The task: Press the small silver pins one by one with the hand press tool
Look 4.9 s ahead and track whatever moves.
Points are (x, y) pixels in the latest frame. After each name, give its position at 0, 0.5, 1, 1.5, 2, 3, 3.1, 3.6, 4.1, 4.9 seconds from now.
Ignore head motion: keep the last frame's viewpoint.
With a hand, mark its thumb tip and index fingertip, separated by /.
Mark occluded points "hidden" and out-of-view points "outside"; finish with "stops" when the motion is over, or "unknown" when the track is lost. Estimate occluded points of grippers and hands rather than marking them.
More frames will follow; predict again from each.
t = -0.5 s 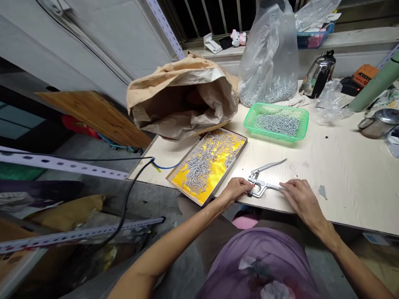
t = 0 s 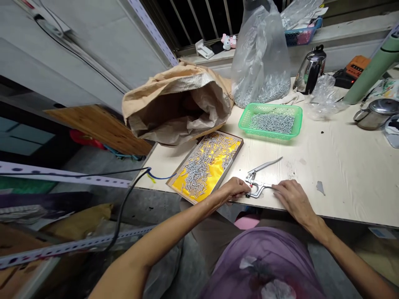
left hand: (253, 191)/(246, 192) (254, 192)/(248, 194) (254, 189)/(250, 190) (269, 192)/(272, 175) (271, 183)/(268, 182) (264, 217)/(266, 212) (239, 192)/(241, 191) (222, 160)/(221, 164) (226, 157)/(225, 160) (241, 183)/(241, 185)
right hand: (277, 190)/(271, 185) (271, 193)/(265, 165) (271, 188)/(269, 178) (278, 192)/(273, 179) (274, 180)/(276, 184) (241, 188)/(243, 191) (236, 184)/(236, 186) (272, 126)/(276, 114) (264, 191)/(260, 183) (263, 193)/(258, 186)

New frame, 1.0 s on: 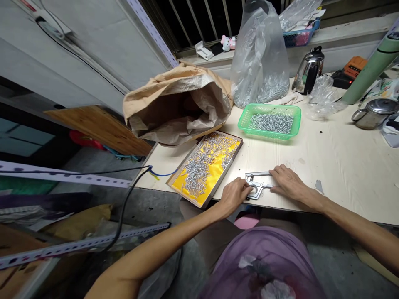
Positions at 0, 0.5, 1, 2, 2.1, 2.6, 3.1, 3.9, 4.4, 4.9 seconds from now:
silver hand press pliers: (261, 183) (267, 183) (267, 180) (253, 181) (253, 181) (253, 181) (253, 181) (253, 180) (254, 181) (259, 183)
small silver pin: hidden hidden hidden hidden hidden hidden hidden (240, 181) (245, 186) (250, 190)
left hand: (253, 188)/(249, 189) (269, 191)/(272, 175) (271, 182)/(267, 182) (264, 216)/(265, 211) (238, 191)/(241, 190) (222, 160)/(221, 164) (226, 157)/(225, 159) (241, 182)/(241, 184) (244, 187)/(244, 190) (250, 192)/(248, 196)
right hand: (271, 188)/(269, 177) (278, 192)/(273, 179) (274, 180)/(276, 184) (241, 187)/(242, 190) (236, 183)/(235, 185) (271, 126)/(276, 114) (264, 191)/(259, 182) (263, 192)/(258, 185) (267, 190)/(260, 186) (275, 189)/(268, 186)

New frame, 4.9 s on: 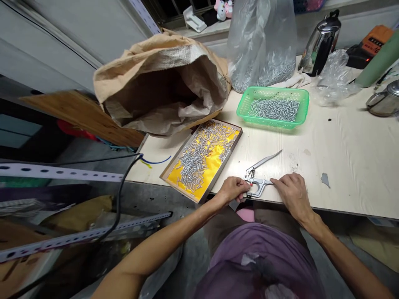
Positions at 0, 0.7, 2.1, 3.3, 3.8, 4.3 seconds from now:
left hand: (250, 186)/(248, 190) (250, 189)/(249, 194) (250, 188)/(247, 196) (276, 190)/(278, 177) (284, 200)/(281, 184) (258, 181)/(260, 174)
right hand: (278, 183)/(270, 180) (279, 184)/(271, 180) (278, 184)/(274, 169) (281, 178)/(275, 165) (254, 182)/(252, 183) (235, 174)/(228, 177)

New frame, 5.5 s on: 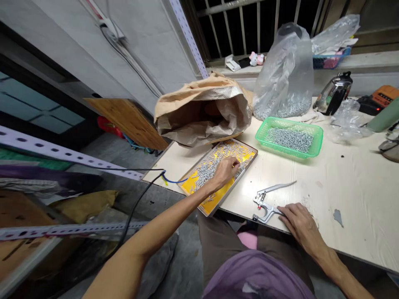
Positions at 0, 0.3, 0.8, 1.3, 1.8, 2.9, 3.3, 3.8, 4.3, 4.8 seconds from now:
silver hand press pliers: (270, 204) (270, 203) (268, 203) (270, 203) (269, 203) (282, 205) (282, 210) (269, 205) (271, 208) (268, 205)
left hand: (237, 166)/(239, 168) (258, 206)/(257, 209) (259, 209)/(258, 214) (258, 211)/(256, 216) (261, 212)/(255, 218) (282, 217)/(286, 201) (284, 214)/(282, 209) (301, 251)/(299, 225) (296, 247)/(298, 232) (232, 167)/(232, 170)
right hand: (282, 214)/(278, 209) (281, 213)/(277, 210) (281, 213)/(277, 210) (278, 216)/(279, 192) (281, 215)/(279, 188) (289, 218)/(290, 203) (290, 213)/(291, 212) (289, 186)/(288, 184) (255, 210)/(256, 213) (270, 165)/(266, 164)

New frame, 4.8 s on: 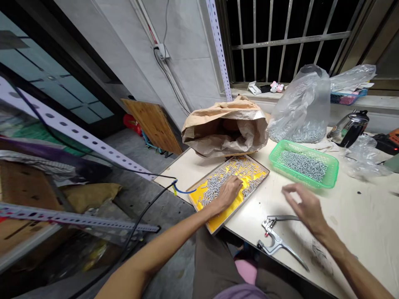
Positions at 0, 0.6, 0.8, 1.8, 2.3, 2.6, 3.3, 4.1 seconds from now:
silver hand press pliers: (279, 234) (279, 234) (279, 234) (280, 233) (278, 234) (277, 234) (279, 234) (294, 243)
left hand: (242, 183)/(242, 186) (242, 177)/(244, 179) (243, 175)/(244, 178) (266, 236)/(262, 242) (264, 238)/(261, 244) (264, 238)/(261, 244) (272, 243)/(270, 235) (295, 252)/(292, 244)
right hand: (285, 190)/(281, 189) (310, 228)/(300, 219) (311, 242)/(301, 230) (297, 255)/(291, 250) (288, 254)/(294, 221) (287, 249)/(292, 216) (290, 247)/(292, 228) (304, 252)/(301, 249)

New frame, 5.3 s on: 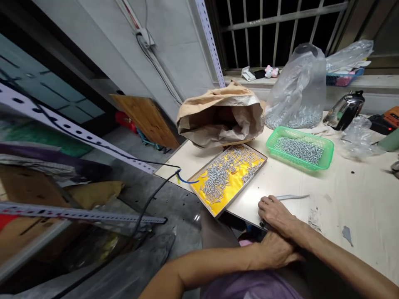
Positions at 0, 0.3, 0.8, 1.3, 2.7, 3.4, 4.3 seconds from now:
silver hand press pliers: (276, 213) (278, 213) (278, 213) (278, 213) (279, 210) (277, 212) (292, 218)
left hand: (305, 262)/(302, 235) (270, 207)/(267, 209) (240, 166)/(239, 169) (237, 166)/(240, 167) (266, 218)/(263, 221) (267, 219)/(260, 224) (291, 229)/(297, 213)
right hand: (260, 210)/(261, 215) (280, 177)/(274, 178) (297, 204)/(291, 197) unknown

